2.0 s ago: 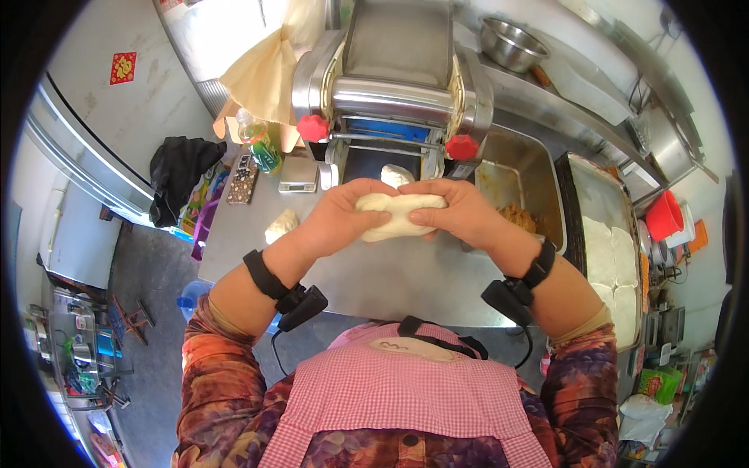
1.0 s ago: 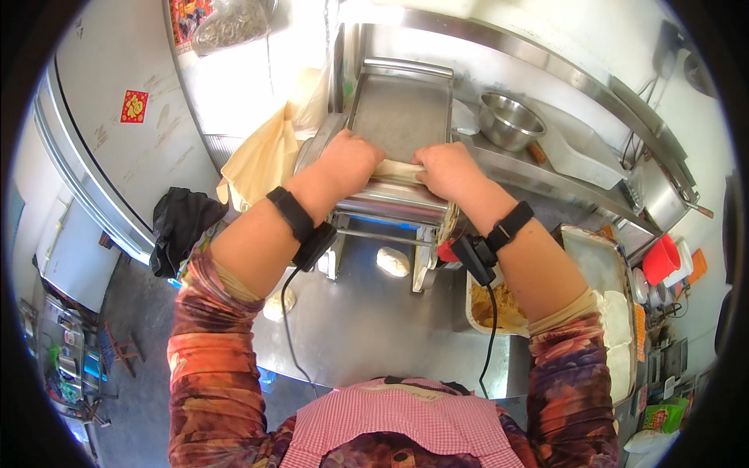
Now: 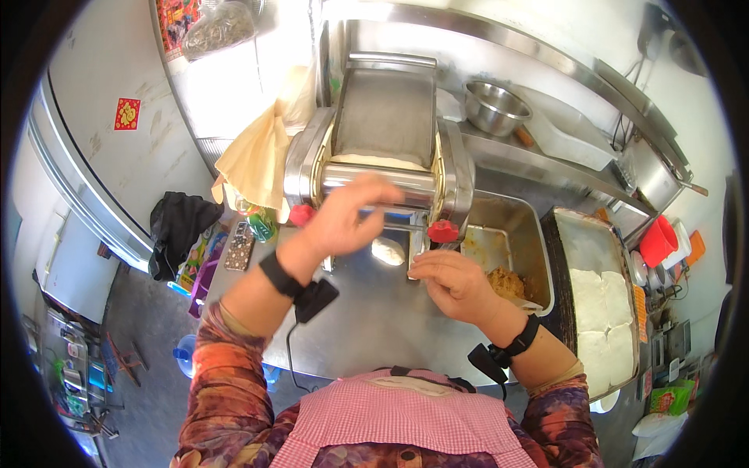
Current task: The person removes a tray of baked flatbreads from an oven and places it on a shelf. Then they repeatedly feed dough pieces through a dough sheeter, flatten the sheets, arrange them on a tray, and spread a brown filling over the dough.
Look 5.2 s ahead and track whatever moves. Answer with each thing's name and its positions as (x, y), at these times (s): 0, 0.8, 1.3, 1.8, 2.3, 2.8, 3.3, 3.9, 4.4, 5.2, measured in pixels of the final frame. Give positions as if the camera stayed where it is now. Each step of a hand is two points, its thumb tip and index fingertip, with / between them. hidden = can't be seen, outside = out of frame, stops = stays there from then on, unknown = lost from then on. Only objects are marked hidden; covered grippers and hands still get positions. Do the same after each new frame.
white dough piece: (377, 163) (370, 242) (375, 270) (465, 346) (576, 279) (567, 236) (573, 241) stops
left hand: (378, 213)/(394, 197) (356, 258)/(360, 241) (354, 307)/(365, 292) (392, 365)/(397, 355) (569, 242)/(565, 241) (560, 256)/(561, 255) (560, 282)/(563, 275) (515, 315)/(526, 300) (463, 321)/(471, 308) (349, 334)/(349, 317)
right hand: (430, 280)/(416, 273) (393, 247)/(388, 237) (408, 291)/(399, 268) (476, 325)/(453, 301) (614, 266)/(602, 254) (589, 265)/(582, 257) (568, 271)/(574, 253) (552, 239)/(548, 223) (572, 283)/(572, 266) (578, 273)/(576, 257)

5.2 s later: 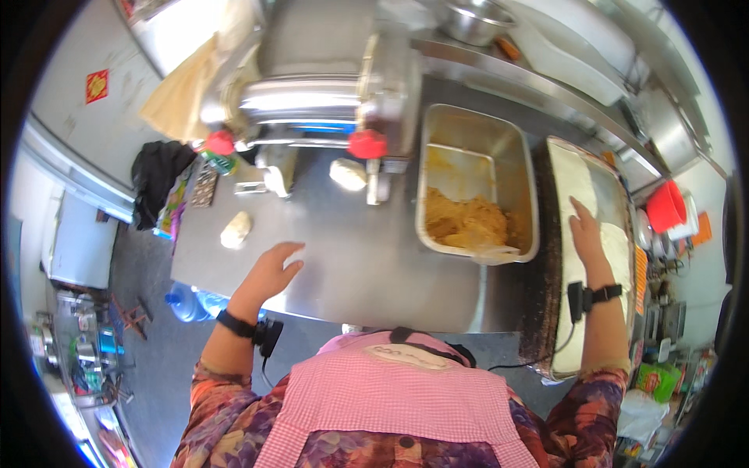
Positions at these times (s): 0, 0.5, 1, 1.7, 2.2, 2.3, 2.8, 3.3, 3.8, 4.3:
white dough piece: (236, 229) (242, 214) (308, 265) (295, 212) (301, 62) (307, 45) (312, 73) (302, 73) (329, 132) (313, 175)
left hand: (300, 265)/(301, 247) (244, 227)/(238, 208) (300, 253)/(325, 242) (291, 206)/(302, 191) (262, 69)/(270, 45) (273, 53)/(281, 35) (279, 97)/(285, 87) (301, 99)/(318, 78) (306, 132)/(315, 124) (293, 200)/(307, 175)
right hand: (573, 218)/(572, 198) (514, 248)/(503, 217) (389, 262)/(372, 232) (318, 193)/(311, 173) (343, 58)/(342, 47) (340, 45)/(340, 35) (367, 85)/(353, 80) (363, 189)/(332, 188) (343, 195)/(332, 184) (336, 171)/(341, 157)

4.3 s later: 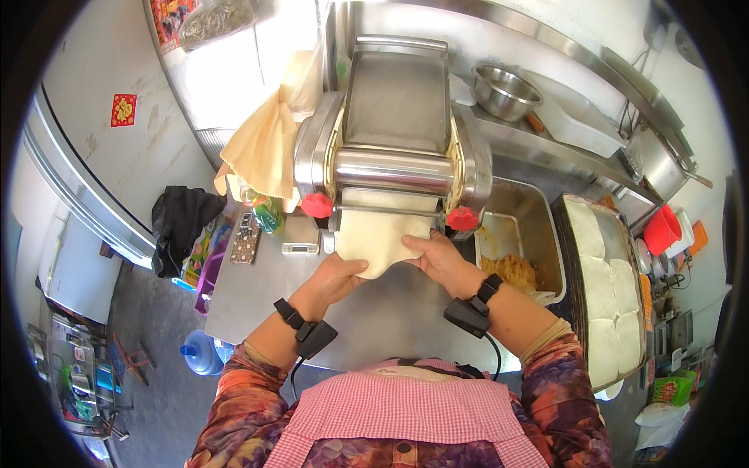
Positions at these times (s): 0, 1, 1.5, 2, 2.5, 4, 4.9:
white dough piece: (380, 240) (520, 340) (620, 267) (625, 235) stops
large metal baking tray with dough sheets: (606, 287) (606, 287) (606, 287) (602, 300) (591, 293) (603, 315) (608, 318)
left hand: (366, 264)/(374, 240) (452, 357)/(457, 316) (616, 243)/(615, 238) (580, 321)/(567, 325) (572, 338)/(565, 342) (427, 192)/(424, 173) (560, 304)/(555, 286)
right hand: (406, 237)/(403, 224) (535, 338)/(506, 315) (647, 263)/(642, 255) (637, 310)/(642, 297) (640, 330)/(639, 327) (617, 384)/(615, 379) (582, 393)/(570, 395)

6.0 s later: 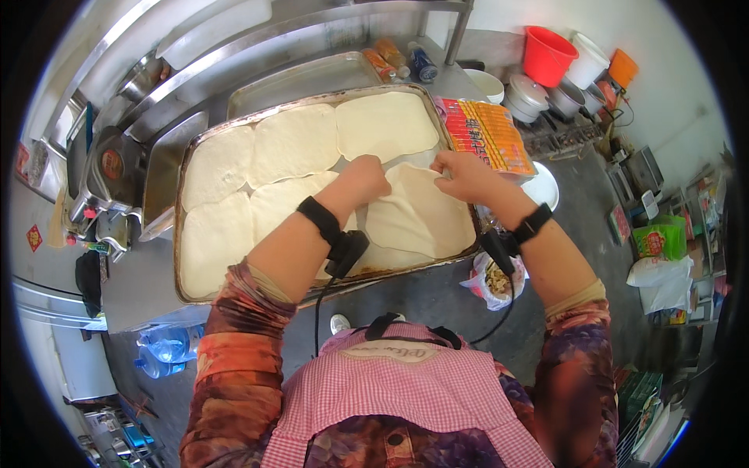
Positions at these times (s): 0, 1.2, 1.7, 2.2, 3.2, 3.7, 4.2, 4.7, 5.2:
large metal baking tray with dough sheets: (322, 187) (322, 187) (322, 187) (317, 181) (322, 187) (306, 185) stops
left hand: (387, 186)/(377, 175) (365, 280)/(375, 268) (373, 178)/(366, 175) (376, 166)/(375, 140) (416, 173)/(431, 149) (351, 180)/(359, 156) (350, 227)/(338, 186) (364, 288)/(368, 252) (363, 286)/(371, 267)
right hand: (440, 178)/(440, 171) (469, 240)/(452, 228) (431, 171)/(432, 164) (447, 147)/(448, 136) (449, 152)/(450, 143) (409, 198)/(405, 170) (373, 221)/(360, 189) (398, 241)/(379, 191) (415, 219)/(416, 176)

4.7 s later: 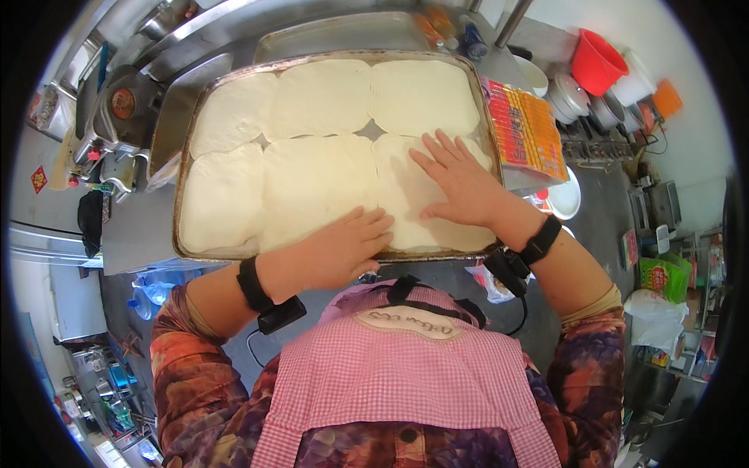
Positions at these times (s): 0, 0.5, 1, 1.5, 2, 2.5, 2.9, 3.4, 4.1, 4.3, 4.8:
left hand: (375, 267)/(385, 230) (374, 265)/(386, 246) (369, 265)/(387, 248) (375, 264)/(390, 249) (382, 263)/(383, 251) (382, 259)/(387, 246) (265, 246)/(257, 220) (238, 241)/(240, 236) (239, 264)/(242, 254) stops
right hand: (419, 222)/(408, 165) (441, 202)/(450, 156) (398, 158)/(409, 121) (361, 151)/(364, 114) (409, 253)/(394, 215) (362, 171)/(365, 137) (353, 187)/(347, 155) (269, 238)/(262, 228) (307, 241)/(283, 230) (342, 251)/(318, 242) (339, 187)/(337, 162)

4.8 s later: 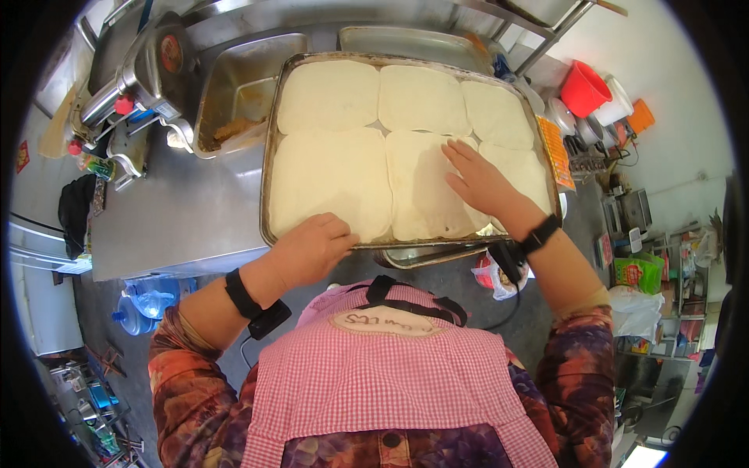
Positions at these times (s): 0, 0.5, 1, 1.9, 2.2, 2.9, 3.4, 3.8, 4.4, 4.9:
large metal baking tray with dough sheets: (412, 140) (412, 140) (412, 140) (412, 140) (412, 140) (412, 140) (439, 152) (445, 153) (447, 142) (444, 134)
left hand: (345, 255)/(354, 242) (344, 253)/(355, 237) (280, 182)/(280, 165) (316, 206)/(307, 185) (316, 205)/(306, 180) (306, 200)/(304, 179) (298, 197)/(297, 176) (300, 195)/(300, 177) (322, 169)/(314, 161) (229, 135)/(228, 135)
right hand: (450, 182)/(445, 160) (408, 160)/(414, 133) (371, 152)/(377, 123) (317, 97)/(317, 83) (392, 82)/(402, 73) (449, 153)/(447, 133) (509, 233)/(504, 215) (496, 253)/(495, 228) (441, 242)/(431, 227) (316, 150)/(304, 136)

